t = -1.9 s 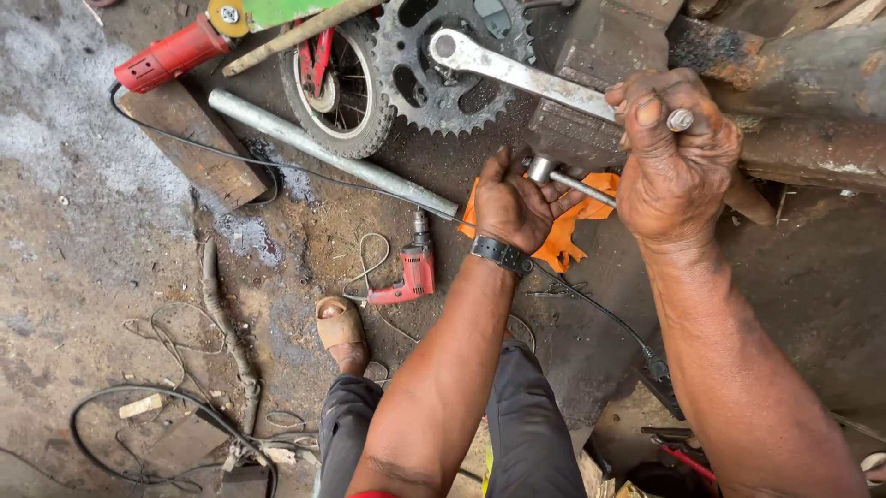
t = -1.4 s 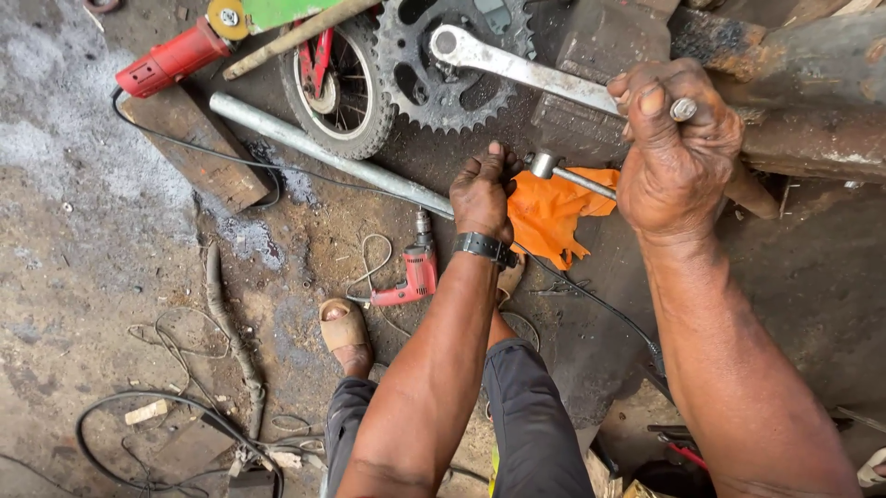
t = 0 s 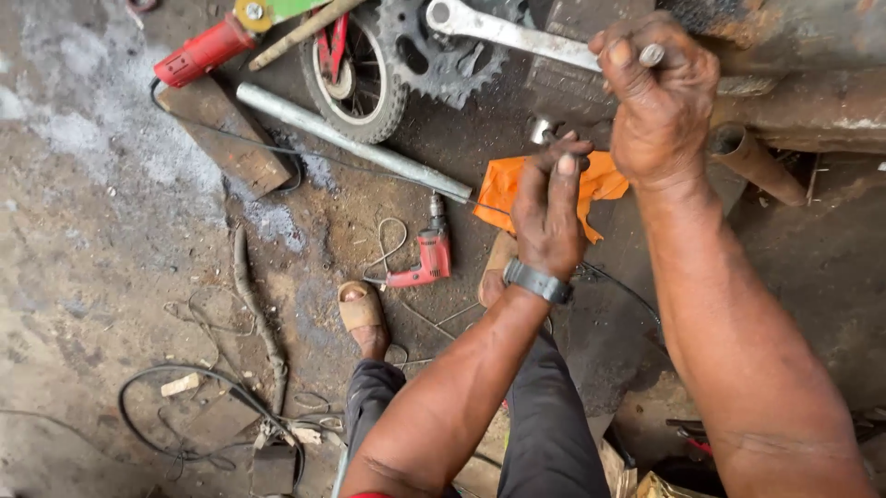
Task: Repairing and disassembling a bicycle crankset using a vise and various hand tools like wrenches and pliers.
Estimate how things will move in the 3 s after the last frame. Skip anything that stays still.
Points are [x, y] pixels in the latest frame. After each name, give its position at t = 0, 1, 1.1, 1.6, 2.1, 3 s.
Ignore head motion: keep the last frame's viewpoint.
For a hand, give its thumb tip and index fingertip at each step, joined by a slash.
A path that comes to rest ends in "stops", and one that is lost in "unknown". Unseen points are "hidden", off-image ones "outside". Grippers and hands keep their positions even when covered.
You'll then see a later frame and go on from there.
steel vise handle: [570, 144] [561, 151] [556, 142] [623, 175] [594, 158] hidden
left hand: [564, 162]/[582, 151] [588, 146]/[550, 153] [577, 143]/[555, 150] [651, 71]/[650, 49] [670, 37]/[636, 54] [658, 26]/[651, 34]
right hand: [613, 44]/[616, 71] [641, 148]/[639, 149] [619, 152]/[604, 160] [658, 185]/[647, 185] [653, 158]/[634, 139] [610, 54]/[608, 64]

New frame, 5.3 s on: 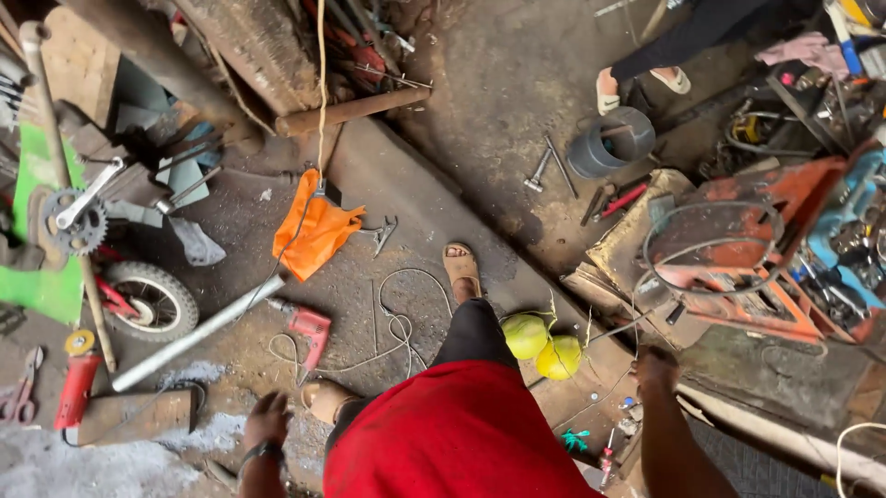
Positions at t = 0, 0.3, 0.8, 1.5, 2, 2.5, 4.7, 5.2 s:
left hand: [289, 403]/[282, 392] [263, 437]/[264, 438] [286, 421]/[285, 419] [299, 451]/[296, 446] [300, 470]/[296, 467] [290, 441]/[287, 435] [374, 354]/[363, 356] [368, 389]/[353, 397]
right hand: [640, 345]/[635, 349] [627, 349]/[622, 350] [593, 359]/[597, 360] [564, 331]/[563, 327] [540, 331]/[540, 328] [547, 330]/[548, 328] unknown

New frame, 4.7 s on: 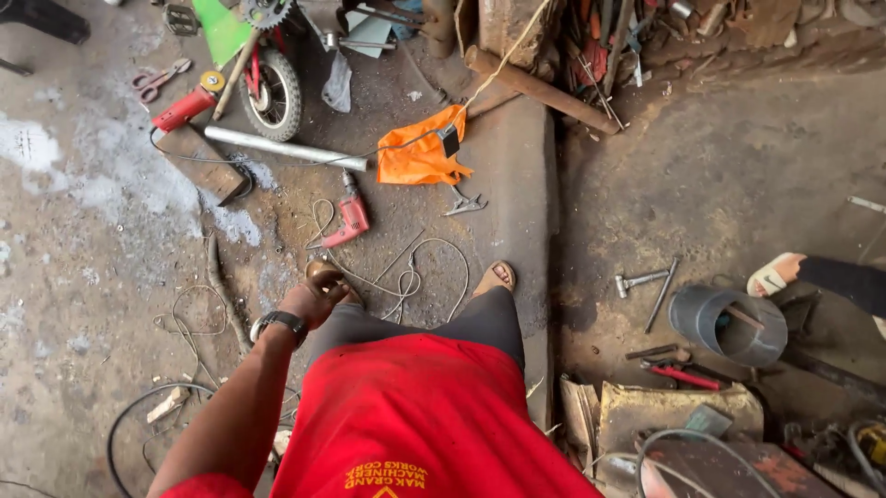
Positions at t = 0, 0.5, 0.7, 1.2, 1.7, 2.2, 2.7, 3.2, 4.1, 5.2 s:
green pipe wrench: hidden hidden hidden [575, 309] [294, 297] [277, 315] [263, 330] [240, 289] [179, 241] [138, 239]
left hand: [346, 288]/[341, 280] [320, 305]/[309, 299] [351, 287]/[343, 279] [361, 257]/[365, 245] [60, 180]/[59, 170] outside [17, 136]/[13, 113] [132, 196]/[149, 167] [196, 206]/[221, 249] [197, 195]/[199, 201]

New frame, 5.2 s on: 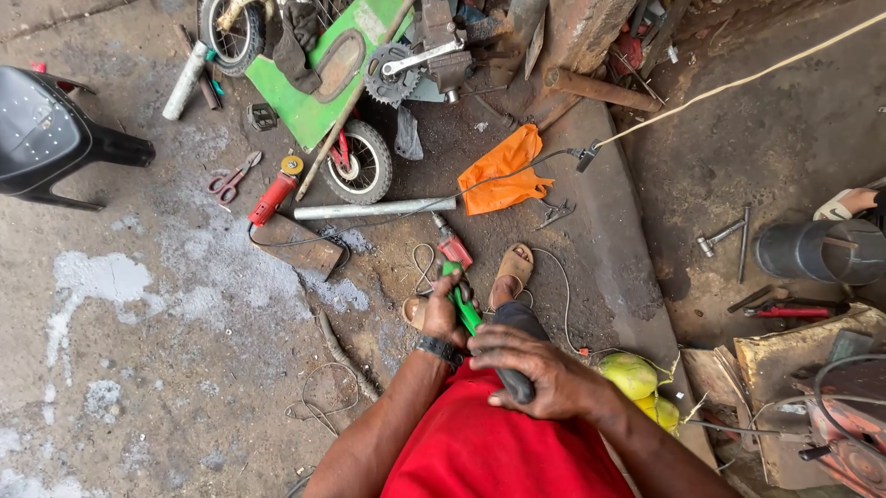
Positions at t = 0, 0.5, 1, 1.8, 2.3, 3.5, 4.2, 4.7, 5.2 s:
green pipe wrench: [475, 325] [451, 276] [527, 181] [579, 209] [567, 172] [516, 153] stops
left hand: [461, 272]/[461, 277] [451, 229]/[412, 228] [458, 155]/[454, 161] [470, 47]/[460, 41] [467, 33]/[459, 32] [510, 136]/[490, 152] [517, 140]/[485, 153] [502, 152]/[500, 151] [504, 153]/[499, 158]
right hand: [489, 405]/[470, 365] [471, 333]/[472, 321] [540, 221]/[534, 227] [594, 232]/[586, 235] [579, 202]/[586, 211] [533, 202]/[544, 194] [535, 200]/[546, 195] stops

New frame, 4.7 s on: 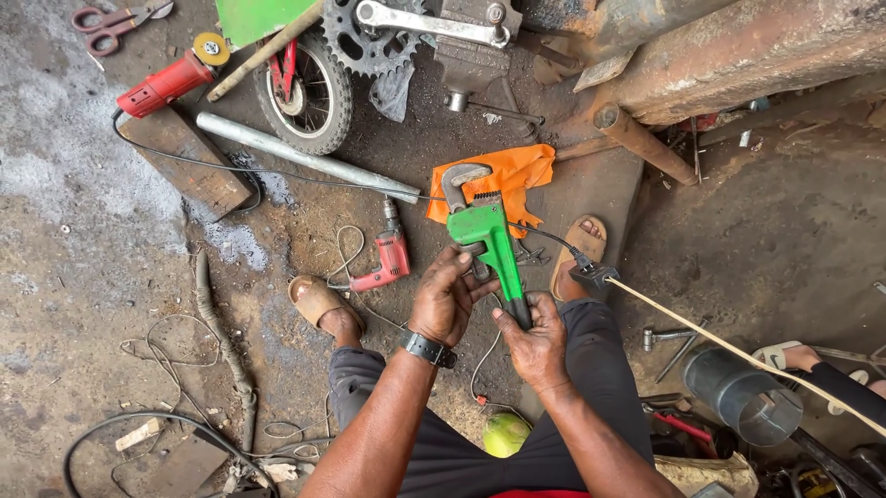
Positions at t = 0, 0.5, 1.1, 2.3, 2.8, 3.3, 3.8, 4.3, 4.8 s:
green pipe wrench: [494, 252] [490, 249] [488, 242] [462, 98] [458, 97] [461, 107] [462, 91] [460, 100] [459, 102]
left hand: [470, 256]/[472, 242] [475, 254]/[468, 245] [456, 238]/[453, 224] [441, 71]/[446, 87] [464, 76]/[434, 71] [498, 62]/[475, 24] [512, 31]/[489, 22] [440, 53]/[434, 74] [450, 80]/[453, 104]
right hand: [496, 313]/[512, 311] [495, 311]/[511, 310] [485, 306]/[500, 304] [428, 164]/[441, 170] [407, 161]/[424, 167] [414, 165]/[426, 167] [413, 162]/[427, 171] [414, 145]/[414, 160] [415, 141]/[409, 156]

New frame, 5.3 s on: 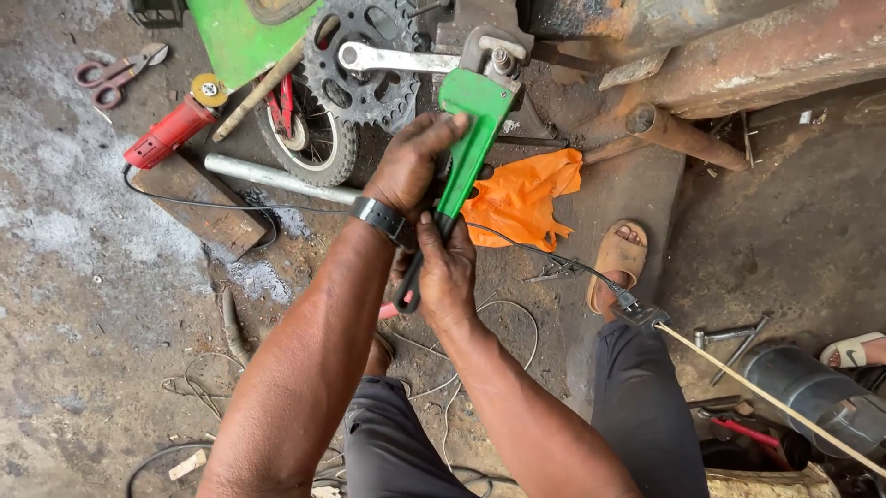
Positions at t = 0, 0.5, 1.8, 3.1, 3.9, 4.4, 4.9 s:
green pipe wrench: [465, 149] [454, 144] [518, 158] [494, 168] [509, 174] [501, 178] [500, 171]
left hand: [474, 115]/[470, 127] [466, 111]/[430, 114] [485, 151]/[511, 161] [472, 106]/[477, 131] [514, 74]/[504, 43] [488, 84]/[486, 33] [492, 137]/[481, 152]
right hand: [424, 214]/[422, 221] [407, 197]/[398, 200] [535, 223]/[506, 268] [508, 240]/[462, 279] [489, 266]/[488, 291] [470, 264]/[476, 293] [467, 257]/[468, 279]

